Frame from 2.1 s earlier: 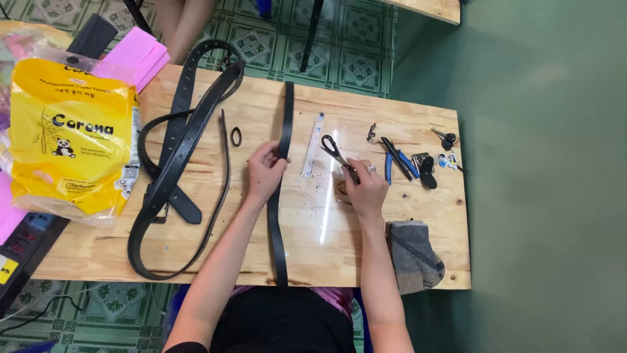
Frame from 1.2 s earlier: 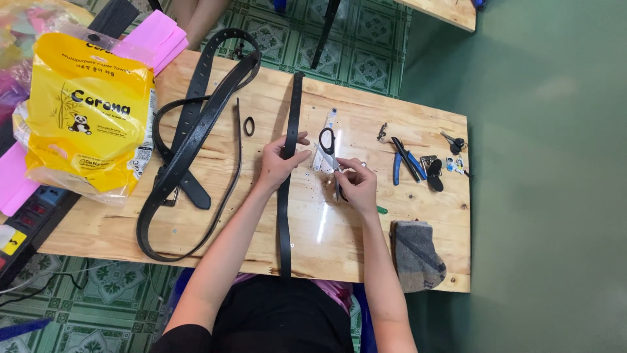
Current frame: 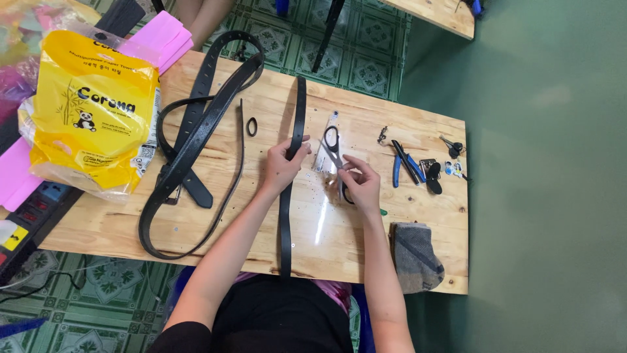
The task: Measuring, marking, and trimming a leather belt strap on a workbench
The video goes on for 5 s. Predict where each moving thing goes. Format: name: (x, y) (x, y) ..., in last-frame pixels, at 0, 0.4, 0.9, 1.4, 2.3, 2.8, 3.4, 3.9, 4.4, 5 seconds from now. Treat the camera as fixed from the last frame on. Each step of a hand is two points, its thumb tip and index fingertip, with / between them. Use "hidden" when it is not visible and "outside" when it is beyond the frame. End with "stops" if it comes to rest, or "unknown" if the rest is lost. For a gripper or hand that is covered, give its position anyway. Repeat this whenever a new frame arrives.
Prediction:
black-handled scissors: (338, 163) (339, 160) (362, 158) (364, 161) (350, 161) stops
blue-handled cutting pliers: (403, 163) (403, 163) (403, 163) (403, 163) (403, 163) (406, 159) (424, 154) (407, 166) (398, 170) (339, 171)
black pen: (406, 162) (406, 162) (406, 162) (406, 162) (392, 160) (377, 173) stops
right hand: (340, 172)/(345, 157) (340, 176)/(346, 154) (361, 167)/(365, 154) (359, 169)/(361, 163) (389, 170)/(395, 167) (393, 171)/(402, 168) (418, 166)/(422, 160) (418, 168)/(405, 168) (402, 171)/(399, 157) (327, 175)/(339, 151)

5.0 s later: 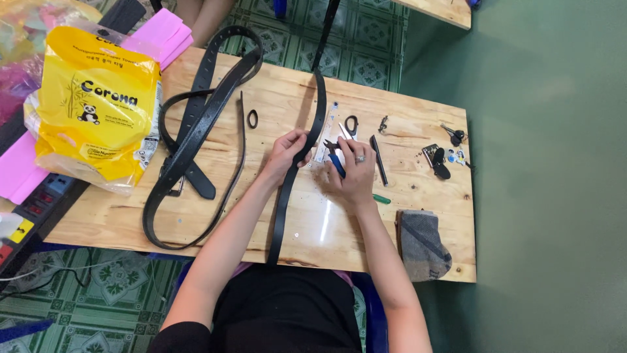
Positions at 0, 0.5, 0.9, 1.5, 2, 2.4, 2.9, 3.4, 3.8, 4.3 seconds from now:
left hand: (306, 133)/(313, 133) (310, 139)/(316, 137) (314, 142)/(318, 140) (306, 136)/(313, 136) (314, 142)/(317, 143) (315, 145)/(316, 139) (315, 145)/(313, 143) (306, 144)/(304, 132) (310, 139)/(309, 137) (314, 145)/(317, 142)

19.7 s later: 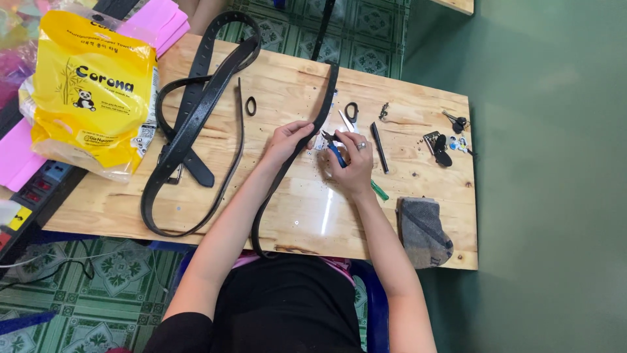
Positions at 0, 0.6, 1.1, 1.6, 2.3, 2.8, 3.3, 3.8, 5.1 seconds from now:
black-handled scissors: (351, 124) (351, 124) (351, 124) (361, 130) (358, 129) (339, 138) (340, 138) (342, 138) (335, 147)
blue-handled cutting pliers: (337, 148) (390, 134) (400, 142) stops
left hand: (314, 125)/(316, 123) (314, 126)/(315, 125) (314, 124)/(316, 122) (314, 123)/(315, 122) (309, 121)/(311, 120) (305, 116)/(309, 114) (304, 117)/(308, 113) (305, 120)/(309, 116) (309, 127)/(313, 120)
right hand: (326, 149)/(336, 131) (379, 131)/(392, 122) (388, 142)/(396, 136) (351, 145)/(361, 134) (355, 143)/(359, 136) (338, 149)/(344, 139) (339, 150)/(343, 137) (342, 146)/(341, 139) (347, 153)/(342, 144)

